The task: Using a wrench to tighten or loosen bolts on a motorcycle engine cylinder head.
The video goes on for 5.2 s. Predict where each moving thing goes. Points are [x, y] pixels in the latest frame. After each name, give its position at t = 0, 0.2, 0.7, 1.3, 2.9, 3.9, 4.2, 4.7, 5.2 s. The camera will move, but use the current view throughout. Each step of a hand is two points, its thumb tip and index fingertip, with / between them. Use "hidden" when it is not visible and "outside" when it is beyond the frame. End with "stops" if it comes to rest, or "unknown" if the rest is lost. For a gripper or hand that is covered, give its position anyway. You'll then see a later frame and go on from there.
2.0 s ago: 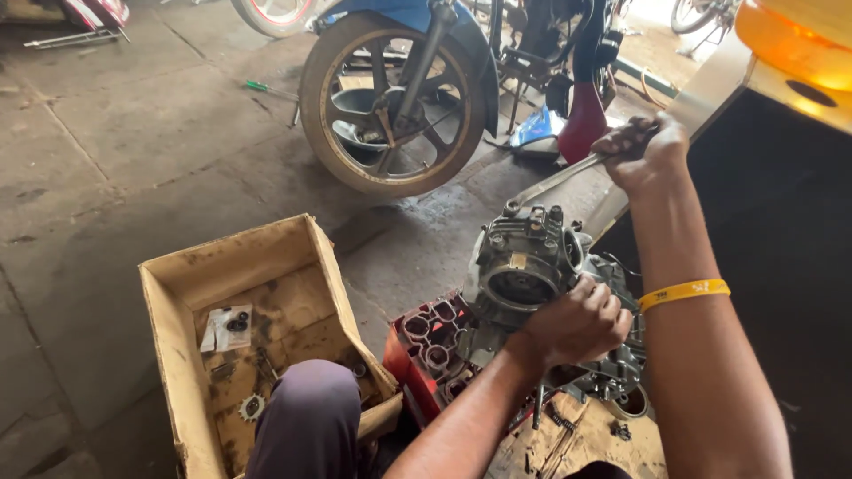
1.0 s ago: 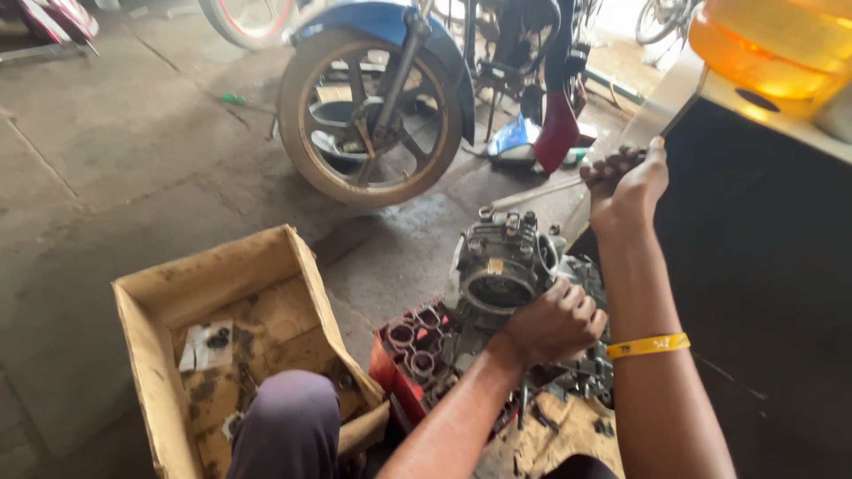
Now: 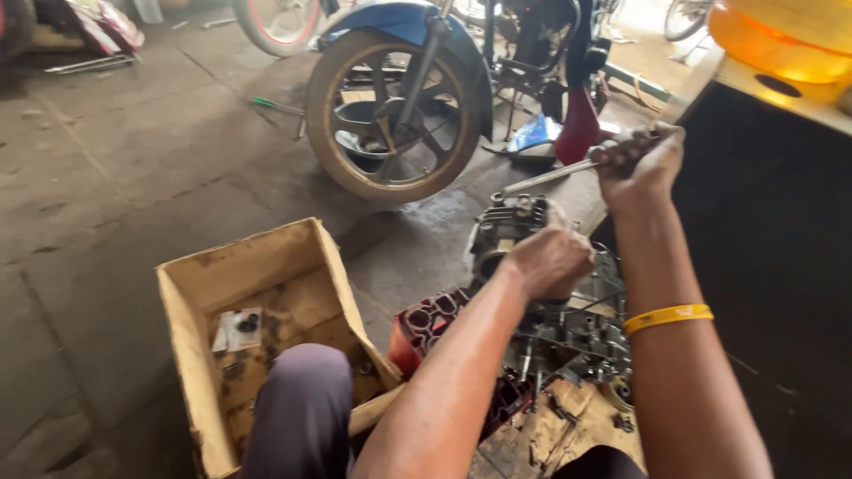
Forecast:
slim silver ring spanner: hidden hidden hidden hidden hidden hidden hidden [490, 419] [492, 369]
grey motorcycle engine: [546, 293] [536, 289] [529, 283] [516, 255] [579, 325] [579, 325] [579, 325] [513, 247] [505, 244]
left hand: [573, 253]/[553, 255] [562, 261]/[550, 264] [563, 265]/[552, 249] [573, 236]/[575, 229] [486, 350]/[481, 347] outside outside [452, 296]/[436, 259] [456, 292]/[456, 266]
right hand: [660, 121]/[649, 144] [660, 126]/[645, 150] [668, 133]/[647, 160] [680, 156]/[653, 182] outside outside outside [495, 443]/[491, 411] [492, 393]/[494, 375]

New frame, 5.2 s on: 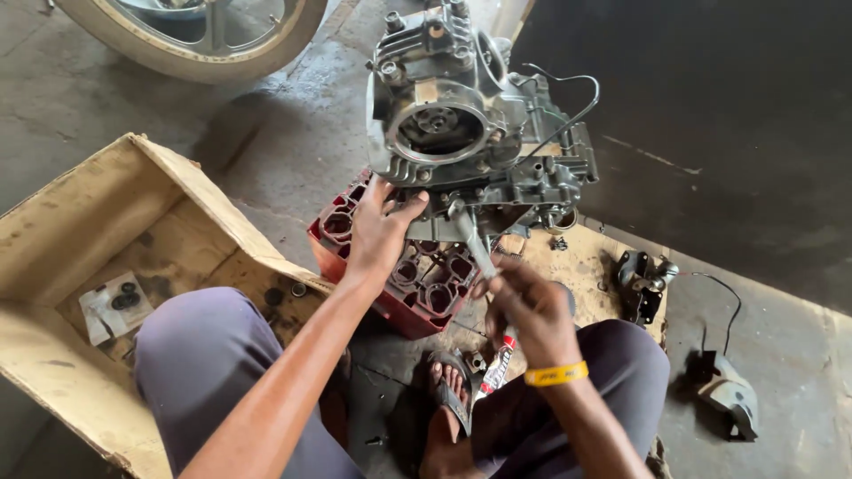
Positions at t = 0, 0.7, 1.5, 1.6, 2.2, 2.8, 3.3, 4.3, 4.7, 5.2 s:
slim silver ring spanner: [485, 263] [479, 269] [506, 215] [508, 217] [494, 228] [447, 260] [514, 224] [504, 238] [512, 237] [560, 229]
left hand: [426, 197]/[412, 167] [436, 198]/[415, 167] [441, 194]/[422, 171] [444, 200]/[426, 168] [441, 201]/[436, 180] [443, 200]/[433, 165] [455, 196]/[437, 168] [454, 198]/[447, 178] [459, 198]/[455, 177] [490, 192]/[411, 158]
right hand: [494, 286]/[486, 267] [482, 280]/[478, 268] [521, 217]/[500, 202] [522, 212]/[498, 199] [491, 227]/[482, 244] [444, 259]/[432, 259] [513, 221]/[492, 237] [501, 234]/[487, 248] [507, 232]/[491, 229] [556, 220]/[549, 244]

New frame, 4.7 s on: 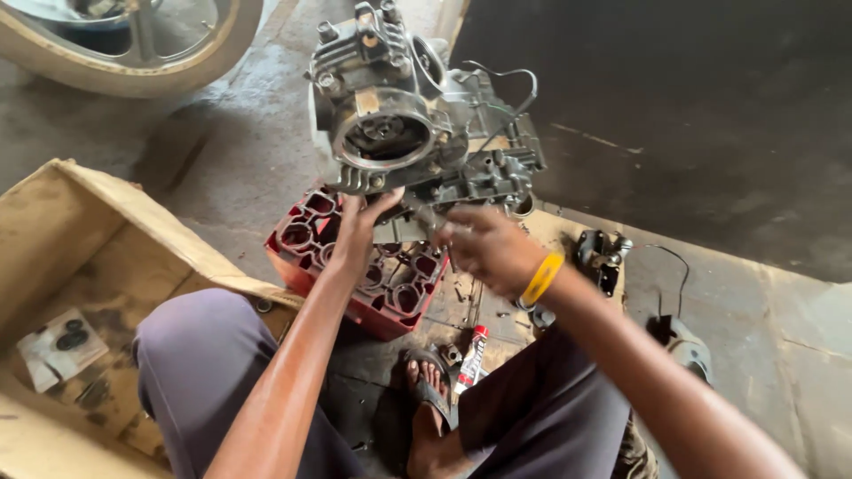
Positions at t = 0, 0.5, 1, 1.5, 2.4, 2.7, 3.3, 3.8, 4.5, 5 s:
slim silver ring spanner: [455, 234] [498, 223] [499, 201] [459, 251] [496, 225] [492, 226] [464, 240] [417, 244] [492, 225] [479, 234]
left hand: [402, 200]/[398, 178] [431, 191]/[351, 163] [434, 196]/[379, 164] [439, 192]/[368, 166] [438, 196]/[362, 163] [281, 187]/[237, 132] [360, 110]/[343, 73] [352, 101]/[340, 70] [365, 93]/[352, 85] [362, 93]/[349, 77]
right hand: [449, 230]/[435, 228] [493, 215]/[490, 238] [494, 196]/[493, 222] [453, 245]/[444, 248] [484, 220]/[468, 239] [487, 218]/[466, 239] [461, 244]/[450, 257] [414, 241]/[400, 243] [485, 220]/[476, 243] [474, 229]/[474, 252]

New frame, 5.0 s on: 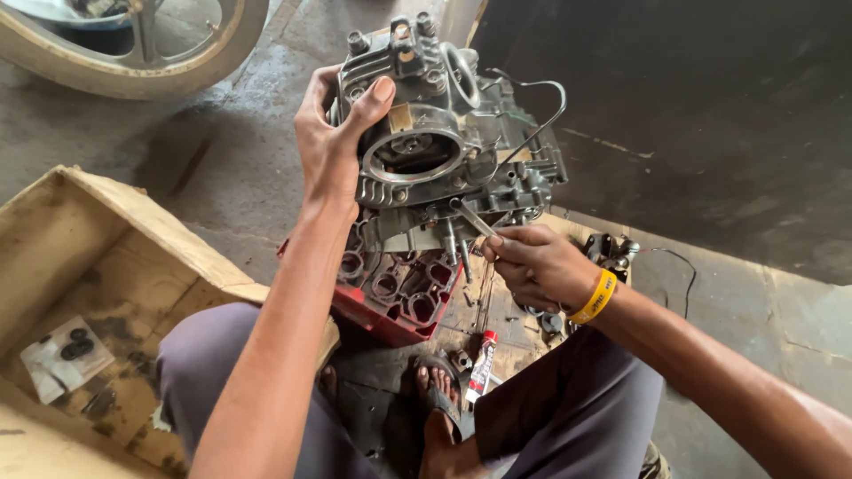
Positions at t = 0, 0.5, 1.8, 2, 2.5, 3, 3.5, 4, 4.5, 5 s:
slim silver ring spanner: [499, 242] [476, 256] [463, 251] [473, 242] [455, 255] [420, 264] [421, 261] [457, 254] [451, 257] [462, 272]
left hand: [384, 97]/[365, 78] [385, 102]/[363, 77] [383, 106]/[360, 72] [382, 114]/[361, 73] [386, 96]/[366, 68] [386, 101]/[364, 69] [389, 108]/[362, 68] [376, 101]/[354, 54] stops
right hand: [494, 238]/[494, 261] [478, 248]/[467, 270] [464, 255]/[446, 248] [470, 239]/[465, 259] [454, 245]/[452, 267] [422, 255]/[404, 271] [418, 260]/[399, 276] [452, 237]/[433, 214] [444, 241]/[436, 211] [464, 269]/[445, 260]

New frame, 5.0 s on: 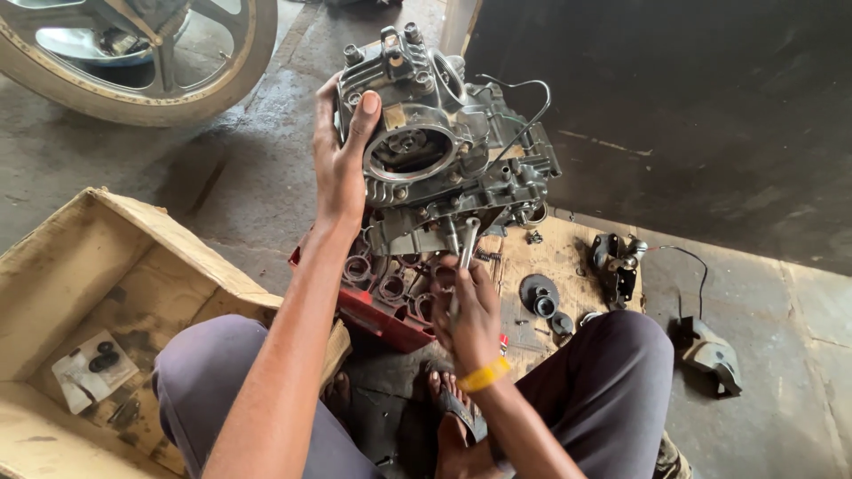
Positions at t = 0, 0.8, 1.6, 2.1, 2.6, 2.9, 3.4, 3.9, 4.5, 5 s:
slim silver ring spanner: [462, 273] [446, 256] [443, 255] [467, 245] [490, 196] [463, 227] [420, 244] [425, 248] [486, 207] [482, 204]
left hand: [370, 108]/[354, 74] [368, 109]/[353, 76] [364, 102]/[352, 84] [384, 109]/[363, 78] [383, 113]/[368, 89] [384, 109]/[364, 85] [376, 107]/[360, 84] [384, 111]/[364, 78] [394, 118]/[377, 85] [387, 117]/[373, 92]
right hand: [464, 270]/[446, 262] [445, 241]/[432, 263] [443, 245]/[429, 269] [461, 232]/[457, 265] [454, 189]/[475, 224] [445, 211]/[450, 239] [417, 223]/[406, 250] [430, 251]/[416, 244] [464, 205]/[471, 223] [473, 205]/[492, 234]

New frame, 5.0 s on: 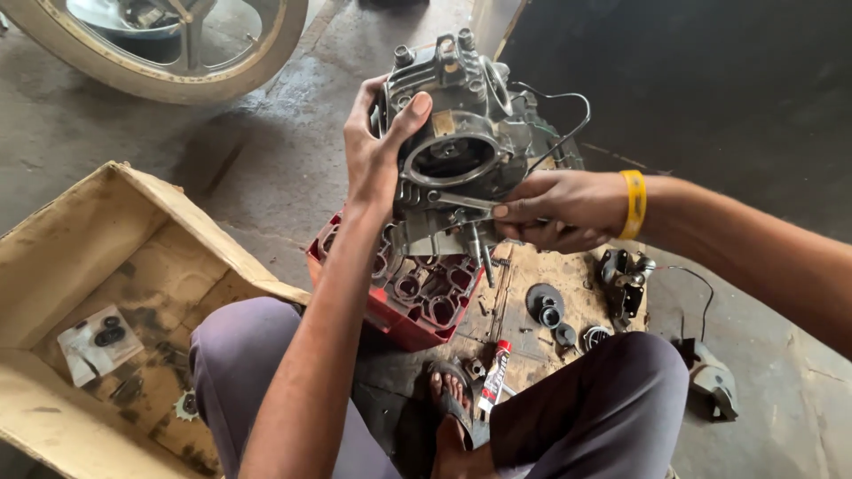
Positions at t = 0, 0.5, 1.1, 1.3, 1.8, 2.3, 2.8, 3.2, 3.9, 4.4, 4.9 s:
slim silver ring spanner: [509, 210] [509, 209] [515, 209] [518, 203] [555, 240] [533, 255] [451, 248] [491, 265] [537, 245] [538, 241] [527, 267]
grey motorcycle engine: [474, 149] [477, 145] [476, 146] [477, 147] [485, 157] [487, 164] [480, 164] [483, 172] [493, 164] [507, 159] [496, 169]
left hand: [425, 113]/[408, 84] [423, 106]/[402, 80] [428, 109]/[405, 84] [429, 103]/[407, 79] [437, 120]/[408, 95] [434, 131]/[400, 100] [425, 124]/[395, 95] [439, 130]/[410, 91] [442, 115]/[417, 86] [442, 103]/[428, 90] [431, 117]/[414, 88]
right hand: [499, 211]/[516, 242] [500, 206]/[527, 237] [509, 202]/[526, 238] [518, 200]/[536, 237] [557, 239]/[566, 274] [537, 247]/[503, 249] [453, 241]/[434, 238] [492, 262]/[473, 278] [540, 235]/[522, 258] [534, 227]/[517, 257] [555, 266]/[520, 286]

